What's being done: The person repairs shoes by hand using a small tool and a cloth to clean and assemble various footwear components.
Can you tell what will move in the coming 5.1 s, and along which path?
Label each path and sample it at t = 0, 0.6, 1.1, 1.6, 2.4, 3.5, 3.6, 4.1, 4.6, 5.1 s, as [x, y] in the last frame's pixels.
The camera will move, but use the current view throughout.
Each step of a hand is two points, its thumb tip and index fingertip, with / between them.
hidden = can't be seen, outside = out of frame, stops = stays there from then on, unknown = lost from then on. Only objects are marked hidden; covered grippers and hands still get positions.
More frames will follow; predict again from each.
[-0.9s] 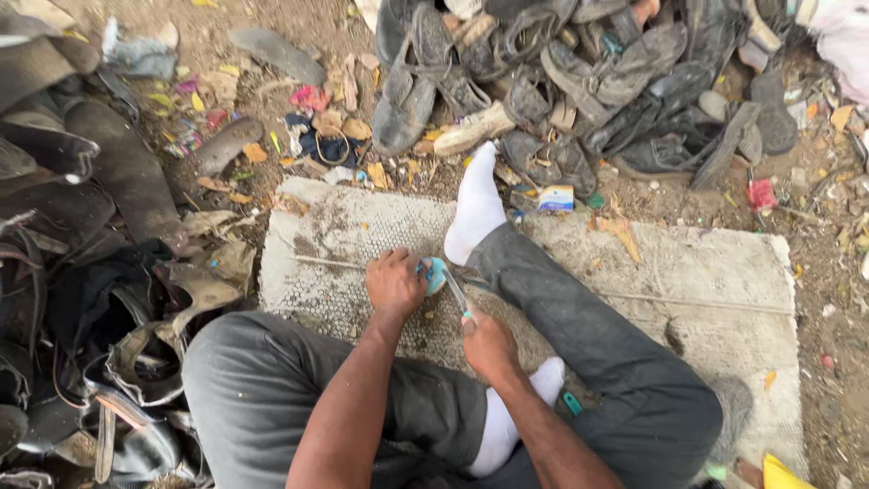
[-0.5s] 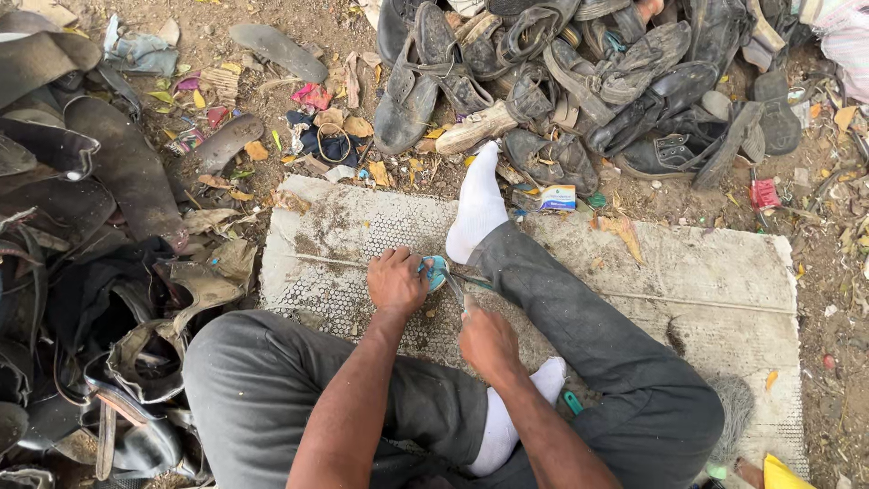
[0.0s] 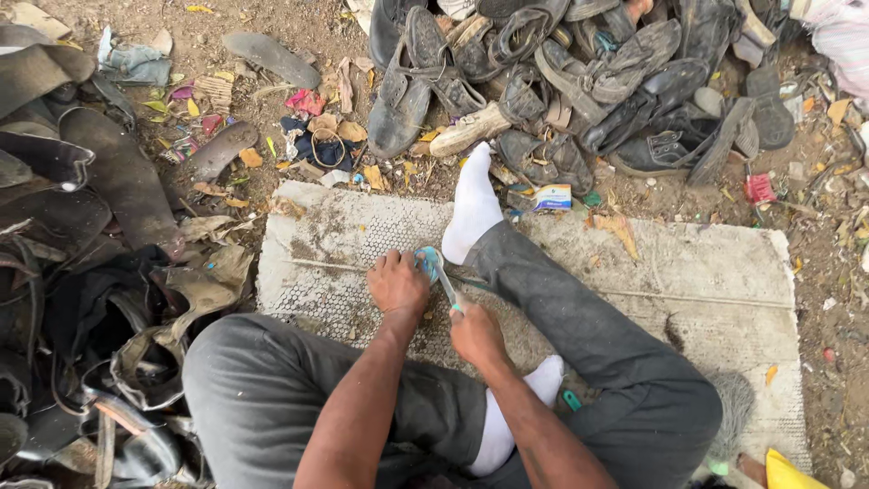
knife with teal handle: [449, 291] [449, 294] [443, 325] [439, 309] [437, 353] [442, 340] [440, 334] [452, 326] [441, 327] [429, 343]
small blue child's shoe with white-rimmed sole: [426, 266] [421, 281] [419, 285] [417, 280] [426, 287] [429, 290] [429, 290] [435, 296] [430, 286] [425, 289]
left hand: [421, 257]/[414, 260] [414, 262]/[407, 264] [410, 256]/[405, 262] [409, 254]/[402, 258] [404, 262]/[391, 264] [423, 284]/[407, 270] [426, 282]/[408, 272] [423, 280]/[408, 273] [412, 271]/[411, 282] [408, 267]/[412, 269]
right hand: [453, 309]/[456, 292] [451, 313]/[455, 294] [445, 337]/[442, 318] [439, 319]/[439, 308] [436, 374]/[430, 373] [450, 370]/[444, 338] [449, 363]/[446, 353] [448, 334]/[454, 324] [442, 343]/[444, 321] [425, 360]/[431, 349]

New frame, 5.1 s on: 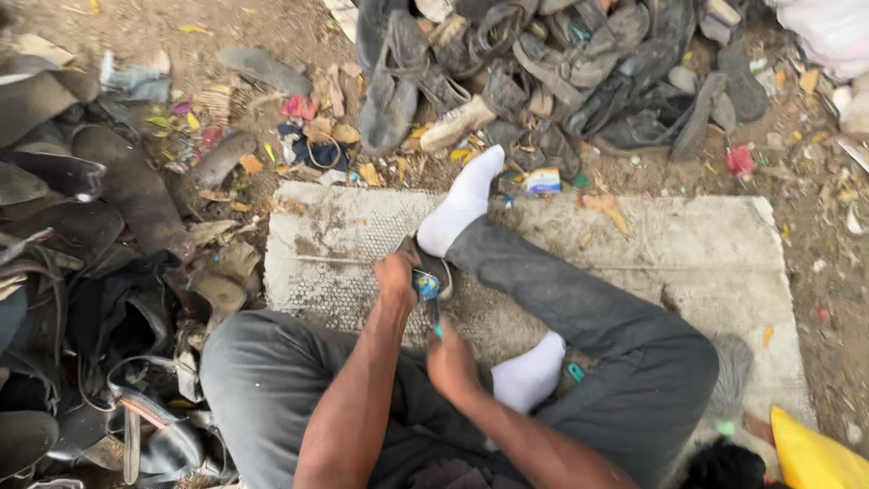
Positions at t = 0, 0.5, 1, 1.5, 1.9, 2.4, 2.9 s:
knife with teal handle: [436, 321] [452, 282] [418, 257] [418, 267] [417, 271] [472, 287] [463, 285]
small blue child's shoe with white-rimmed sole: [429, 273] [423, 269] [410, 266] [417, 266] [422, 259] [435, 270] [430, 265]
blue patterned shoe upper: hidden [409, 280] [407, 280] [406, 282] [401, 280] [368, 300] hidden
left hand: [412, 252]/[415, 254] [399, 248]/[395, 256] [392, 260]/[393, 261] [386, 261]/[389, 259] [387, 269]/[385, 265] [361, 284]/[350, 288] [448, 286]/[413, 254]
right hand: [433, 336]/[438, 327] [449, 293]/[453, 265] [430, 273]/[417, 243] [441, 294]/[429, 270] [442, 290]/[424, 267] [489, 312]/[485, 286] [478, 297]/[468, 280]

